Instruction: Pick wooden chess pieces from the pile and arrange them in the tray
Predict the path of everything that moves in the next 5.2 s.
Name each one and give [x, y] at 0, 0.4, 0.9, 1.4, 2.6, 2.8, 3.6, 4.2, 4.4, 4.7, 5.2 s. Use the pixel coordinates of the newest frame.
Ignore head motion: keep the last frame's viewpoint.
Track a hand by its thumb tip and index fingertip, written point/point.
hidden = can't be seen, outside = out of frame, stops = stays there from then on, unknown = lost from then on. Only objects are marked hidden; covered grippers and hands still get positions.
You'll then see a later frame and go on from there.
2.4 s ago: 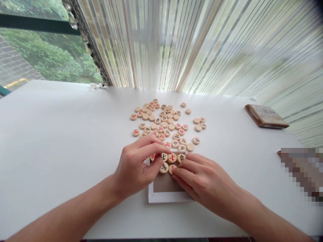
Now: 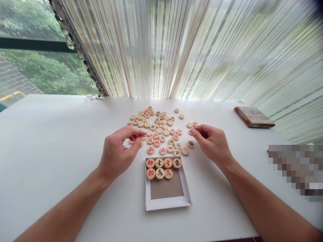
wooden chess piece with red horse character: [135, 122] [135, 122] [135, 122] [135, 122] [131, 122] [141, 126] [174, 157] stops
left hand: [140, 137]/[145, 135] [136, 133]/[140, 132] [130, 128]/[134, 126] [135, 135]/[140, 134] [133, 128]/[135, 124] [142, 132]/[143, 123] [173, 162]/[174, 152] [173, 157]/[175, 155] [173, 157]/[175, 155] [175, 159]/[177, 158] [174, 158]/[180, 150]
right hand: [191, 130]/[191, 135] [190, 133]/[190, 136] [189, 133]/[189, 137] [188, 134]/[188, 138] [185, 136]/[186, 140] [184, 137]/[184, 143] [172, 161]/[174, 165] [173, 163]/[170, 159] [173, 162]/[169, 156] [172, 166]/[169, 158] [176, 158]/[171, 158]

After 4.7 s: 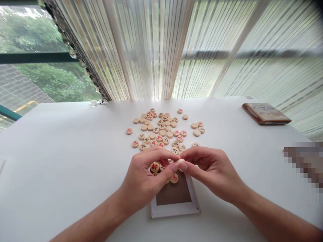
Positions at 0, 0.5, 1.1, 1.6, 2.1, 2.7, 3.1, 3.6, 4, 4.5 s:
wooden chess piece with red horse character: [180, 162] [179, 160] [180, 162] [182, 164] [182, 168] [185, 172] stops
left hand: [180, 164]/[181, 162] [179, 163]/[185, 155] [184, 170]/[185, 151] [178, 173]/[188, 156] [183, 175]/[190, 162] [179, 178]/[188, 168] [183, 180]/[192, 167] [181, 179]/[190, 166] [181, 181]/[189, 167] [180, 180]/[188, 168]
right hand: [177, 171]/[174, 162] [180, 163]/[176, 162] [184, 165]/[180, 161] [178, 183]/[180, 164] [179, 172]/[182, 174] [180, 191]/[186, 174] [180, 182]/[187, 176] [183, 191]/[184, 175] [182, 178]/[185, 175] [182, 174]/[184, 175]

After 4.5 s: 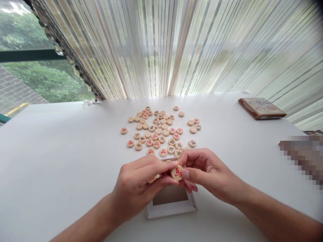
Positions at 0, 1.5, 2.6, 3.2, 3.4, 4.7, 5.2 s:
wooden chess piece with red horse character: [177, 173] [173, 162] [172, 165] [171, 164] [171, 165] [175, 172] [177, 173]
left hand: [175, 180]/[182, 168] [168, 169]/[174, 157] [170, 170]/[171, 162] [172, 172]/[172, 159] [173, 171]/[173, 165] [178, 181]/[179, 167] [174, 178]/[177, 168]
right hand: [176, 174]/[179, 175] [175, 171]/[173, 160] [174, 176]/[173, 161] [173, 176]/[167, 157] [173, 176]/[167, 167] [175, 171]/[176, 179] [173, 198]/[175, 176]

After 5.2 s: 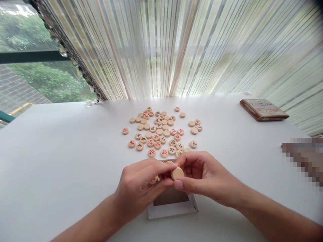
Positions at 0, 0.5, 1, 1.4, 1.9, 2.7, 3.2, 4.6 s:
wooden chess piece with red horse character: [178, 174] [177, 174] [177, 174] [177, 173] [173, 167] [183, 161] [172, 179] [172, 178]
left hand: [175, 179]/[178, 169] [178, 182]/[179, 169] [178, 182]/[179, 170] [176, 180]/[181, 167] [167, 169]/[172, 172] [154, 160]/[163, 157] [153, 156]/[162, 154] [151, 154]/[159, 153]
right hand: [174, 198]/[177, 177] [173, 185]/[177, 181] [177, 178]/[176, 180] [176, 184]/[177, 179] [179, 174]/[171, 168] [183, 169]/[183, 166] [176, 182]/[174, 181] [183, 166]/[182, 168]

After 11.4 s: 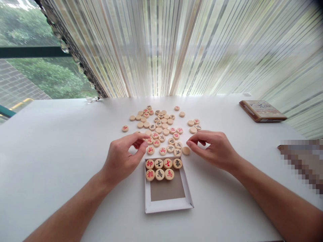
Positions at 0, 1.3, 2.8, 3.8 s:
left hand: [145, 143]/[149, 140] [145, 142]/[148, 138] [145, 142]/[149, 140] [137, 135]/[138, 132]
right hand: [190, 142]/[191, 147] [188, 152]/[189, 154] [189, 149]/[184, 150] [190, 141]/[184, 142]

